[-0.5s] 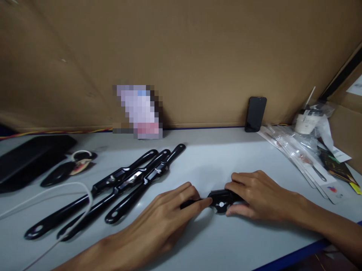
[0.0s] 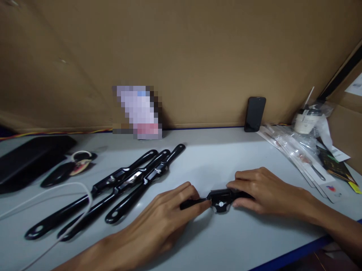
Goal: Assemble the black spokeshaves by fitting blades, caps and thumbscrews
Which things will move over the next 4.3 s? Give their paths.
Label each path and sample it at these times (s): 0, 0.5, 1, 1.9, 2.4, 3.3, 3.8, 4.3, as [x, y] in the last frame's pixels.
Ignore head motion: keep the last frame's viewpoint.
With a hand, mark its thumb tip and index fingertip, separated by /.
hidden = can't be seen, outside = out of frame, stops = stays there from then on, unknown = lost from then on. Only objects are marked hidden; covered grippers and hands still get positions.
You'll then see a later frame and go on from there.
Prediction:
left hand: [184, 207]/[214, 205] [183, 209]/[214, 206] [181, 211]/[214, 206] [184, 207]/[213, 204] [188, 205]/[213, 200] [193, 201]/[211, 192] [184, 186]/[178, 156] [192, 194]/[198, 163]
right hand: [231, 203]/[232, 198] [231, 200]/[233, 198] [231, 202]/[233, 198] [232, 207]/[229, 210] [232, 201]/[221, 202] [217, 202]/[226, 196] [239, 167]/[240, 135] [235, 160]/[234, 144]

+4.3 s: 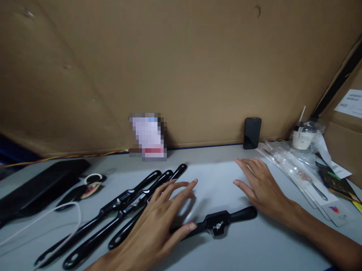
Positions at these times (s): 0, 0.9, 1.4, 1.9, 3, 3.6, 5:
black spokeshave: [217, 223] [217, 223] [217, 223] [217, 223] [226, 220] [219, 210] [197, 186]
black spokeshave cap with thumbscrew: [218, 224] [218, 224] [218, 224] [218, 224] [225, 223] hidden hidden
left hand: [191, 217]/[197, 184] [202, 189]/[202, 176] unknown
right hand: [233, 180]/[232, 163] [229, 178]/[223, 171] [230, 177]/[224, 173] [229, 178]/[222, 166] [229, 184]/[222, 168] [230, 190]/[227, 166] [174, 167]/[174, 168]

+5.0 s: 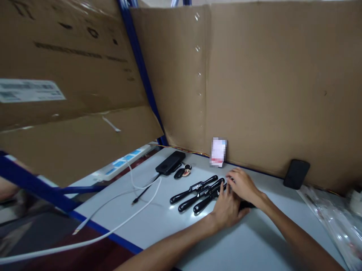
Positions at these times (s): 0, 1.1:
black spokeshave: [243, 203] [225, 201]
left hand: [249, 209]/[243, 193] [239, 205]/[239, 194]
right hand: [227, 180]/[226, 179] [244, 202]/[240, 206]

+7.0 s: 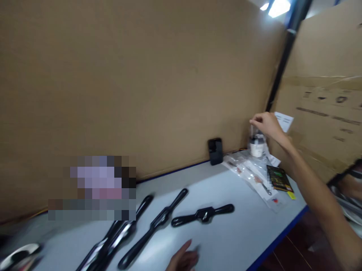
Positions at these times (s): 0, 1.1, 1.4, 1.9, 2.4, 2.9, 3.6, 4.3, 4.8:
black spokeshave: [205, 215] [179, 234] [182, 232] [191, 205] [206, 187] [188, 221] [187, 230] [190, 231] [187, 229]
black spokeshave: [162, 218] [162, 218] [164, 215] [182, 233] [144, 229] [136, 232] stops
black spokeshave cap with thumbscrew: [205, 216] [188, 230] [183, 234] [192, 206] [206, 188] [188, 223] [188, 233] [190, 232] [187, 231]
right hand: [250, 122]/[251, 127] [192, 234]/[183, 224] [195, 224]/[182, 223] [202, 201]/[197, 199] [223, 185]/[215, 189] [200, 218]/[192, 217] [194, 231]/[192, 226] [189, 243]/[191, 232] [195, 235]/[185, 240]

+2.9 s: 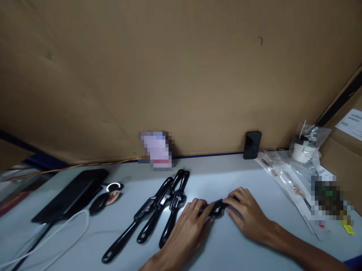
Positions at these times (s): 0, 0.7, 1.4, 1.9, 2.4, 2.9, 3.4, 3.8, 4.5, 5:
black spokeshave: [218, 209] [216, 216] stops
black spokeshave cap with thumbscrew: [218, 210] [216, 218] [218, 219] [217, 218] stops
left hand: [208, 218]/[217, 204] [202, 218]/[215, 219] unknown
right hand: [228, 209]/[221, 205] [220, 218]/[219, 213] [215, 227]/[219, 218] [222, 224]/[214, 225] [227, 220]/[211, 223] [225, 217]/[212, 222] [231, 212]/[215, 218] [229, 215]/[214, 217] [218, 220]/[213, 218] [222, 211]/[215, 206]

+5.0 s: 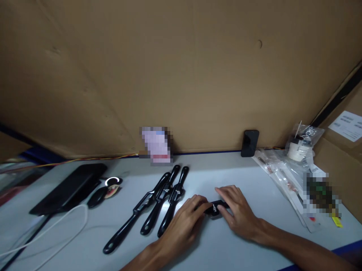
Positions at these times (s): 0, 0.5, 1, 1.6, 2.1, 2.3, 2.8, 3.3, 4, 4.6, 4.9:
black spokeshave cap with thumbscrew: [214, 209] [214, 209] [215, 208] [214, 209] [213, 212] [213, 210] [214, 209] [216, 206] [223, 194] [232, 185] [231, 190]
left hand: [202, 212]/[218, 205] [199, 213]/[214, 198] [198, 214]/[217, 206] [200, 212]/[216, 206] [200, 213]/[211, 207] [199, 212]/[211, 200] [200, 213]/[214, 198] [201, 212]/[215, 198] [202, 213]/[215, 199] [205, 211]/[211, 194] [206, 208]/[208, 187]
right hand: [220, 205]/[212, 200] [216, 213]/[214, 204] [239, 175]/[233, 173] [221, 199]/[224, 199] [212, 223]/[211, 211] [212, 215]/[210, 210] [214, 209]/[210, 205] [213, 220]/[210, 217] [224, 190]/[223, 193] [227, 186]/[224, 182] [224, 190]/[220, 180]

